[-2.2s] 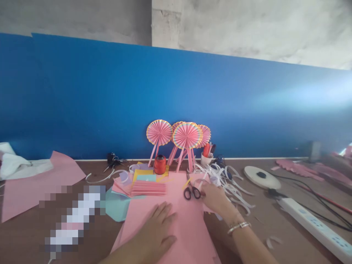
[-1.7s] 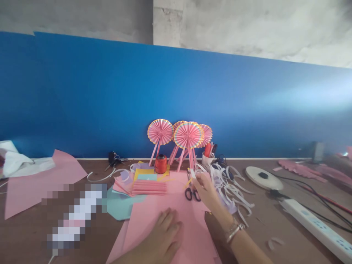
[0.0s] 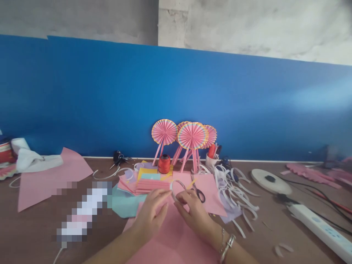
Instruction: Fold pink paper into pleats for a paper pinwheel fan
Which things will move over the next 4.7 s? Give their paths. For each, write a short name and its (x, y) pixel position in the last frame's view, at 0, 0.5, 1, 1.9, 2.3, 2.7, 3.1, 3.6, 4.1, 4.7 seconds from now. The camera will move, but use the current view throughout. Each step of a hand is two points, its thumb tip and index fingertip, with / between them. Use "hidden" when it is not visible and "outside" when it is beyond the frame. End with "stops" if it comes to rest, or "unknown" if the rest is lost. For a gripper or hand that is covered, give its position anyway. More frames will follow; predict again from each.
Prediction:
thin roll of white tape: (179, 191) (178, 193) (180, 190) (194, 196) (193, 195) (192, 195) (192, 195) (203, 181) (219, 177) hidden
strip of white double-sided tape: hidden hidden (165, 194) (167, 200) (166, 202) (164, 201) (165, 200) (165, 188) (159, 221) (164, 189)
left hand: (166, 204)/(174, 192) (164, 203)/(169, 198) (157, 192)/(155, 198) (144, 195)/(140, 194) (139, 199)/(138, 197) (138, 197)/(138, 197) (140, 197)/(139, 196) (136, 194)/(136, 193) (136, 188)/(138, 188) (138, 183)/(136, 179)
right hand: (178, 202)/(179, 206) (176, 206)/(174, 208) (177, 201)/(183, 207) (196, 201)/(196, 207) (197, 201)/(195, 205) (196, 200)/(193, 202) (196, 198)/(192, 202) (197, 183)/(201, 194) (208, 179)/(210, 171) (188, 192)/(191, 194)

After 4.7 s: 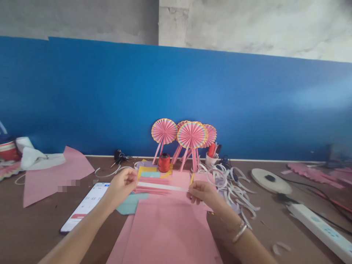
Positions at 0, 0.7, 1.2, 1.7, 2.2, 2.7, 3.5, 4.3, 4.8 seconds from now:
strip of white double-sided tape: (163, 187) (165, 205) (164, 205) (165, 205) (165, 205) (165, 205) (165, 205) (167, 205) (164, 202)
left hand: (138, 181)/(136, 178) (138, 201)/(139, 197) (136, 202)/(139, 198) (136, 202)/(139, 198) (136, 203)/(140, 198) (135, 203)/(140, 198) (134, 204)/(140, 198) (136, 201)/(141, 198) (141, 192)/(143, 194)
right hand: (187, 191)/(190, 193) (195, 207)/(187, 197) (198, 210)/(190, 200) (197, 210)/(190, 199) (197, 209)/(190, 199) (197, 209)/(190, 199) (197, 210)/(190, 199) (197, 198)/(194, 197) (179, 205)/(174, 199)

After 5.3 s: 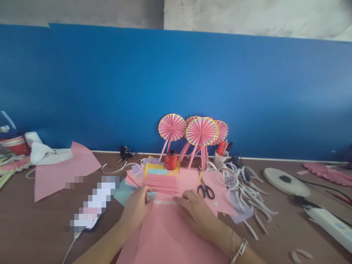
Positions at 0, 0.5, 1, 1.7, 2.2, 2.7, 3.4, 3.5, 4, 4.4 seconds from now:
pink paper sheet: (173, 235) (173, 235) (173, 235) (172, 233) (173, 232) (174, 231) (175, 224) (177, 223) (177, 226) (179, 225)
strip of white double-sided tape: (171, 202) (163, 202) (162, 200) (159, 200) (159, 201) (165, 197) (174, 191) (175, 189) (176, 196) (176, 193)
left hand: (152, 197)/(151, 195) (150, 201)/(153, 195) (152, 200)/(156, 193) (151, 204)/(158, 195) (151, 198)/(155, 193) (162, 199)/(159, 204) (152, 188)/(153, 194) (153, 187)/(154, 194) (155, 191)/(149, 199) (156, 189)/(150, 199)
right hand: (185, 211)/(173, 201) (170, 204)/(169, 199) (170, 205)/(167, 200) (167, 205)/(166, 208) (169, 204)/(165, 208) (167, 203)/(164, 206) (199, 192)/(195, 193) (201, 190)/(197, 190) (190, 186)/(187, 187) (189, 198)/(192, 200)

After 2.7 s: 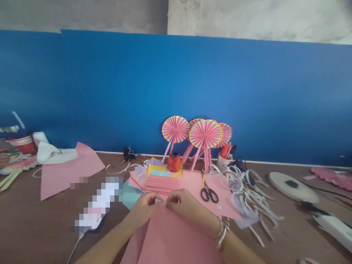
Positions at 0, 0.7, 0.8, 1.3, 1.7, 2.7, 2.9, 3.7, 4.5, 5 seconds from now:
pink paper sheet: (177, 235) (178, 227) (180, 226) (180, 229) (182, 229) (188, 229) (186, 229) (194, 231) (194, 234) (194, 235)
strip of white double-sided tape: (168, 199) (177, 193) (178, 192) (180, 199) (179, 196) (177, 196) (178, 195) (201, 200) (203, 204) (203, 207)
left hand: (165, 201)/(162, 206) (156, 190)/(156, 196) (156, 189)/(157, 196) (159, 193)/(152, 201) (159, 191)/(153, 201) (163, 198)/(157, 202) (162, 197)/(156, 200) (167, 204)/(164, 209) (168, 206)/(165, 211) (170, 208)/(166, 213)
right hand: (170, 205)/(167, 208) (203, 195)/(198, 196) (204, 193)/(200, 193) (193, 189)/(191, 189) (192, 201)/(196, 203) (189, 187)/(188, 190) (189, 200)/(194, 203) (167, 202)/(165, 207) (170, 203)/(165, 208) (172, 205)/(167, 208)

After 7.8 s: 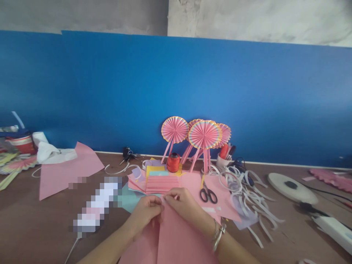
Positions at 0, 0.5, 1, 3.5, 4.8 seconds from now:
left hand: (165, 208)/(163, 210) (165, 202)/(160, 206) (165, 199)/(161, 205) (165, 203)/(159, 210) (165, 206)/(159, 213)
right hand: (169, 199)/(163, 203) (170, 200)/(164, 200) (169, 199)/(164, 200) (210, 174)/(216, 180) (167, 204)/(163, 206)

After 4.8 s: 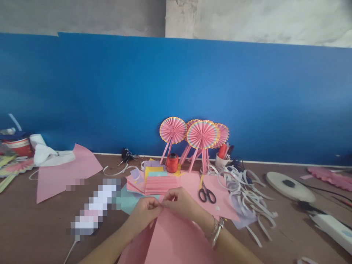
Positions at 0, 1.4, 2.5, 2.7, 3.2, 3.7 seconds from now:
pink paper sheet: (185, 237) (178, 238) (178, 238) (178, 238) (178, 238) (184, 239)
narrow yellow paper strip: (201, 180) (201, 183) (166, 198) (165, 200) (163, 218) (167, 229)
left hand: (164, 207)/(158, 214) (160, 221)/(169, 211) (152, 209)/(162, 200) (154, 203)/(159, 206) (150, 212)/(156, 211) (157, 208)/(155, 204)
right hand: (165, 205)/(162, 207) (204, 182)/(202, 183) (176, 200)/(173, 204) (175, 203)/(172, 208) (175, 219)/(169, 224) (177, 226)/(173, 234)

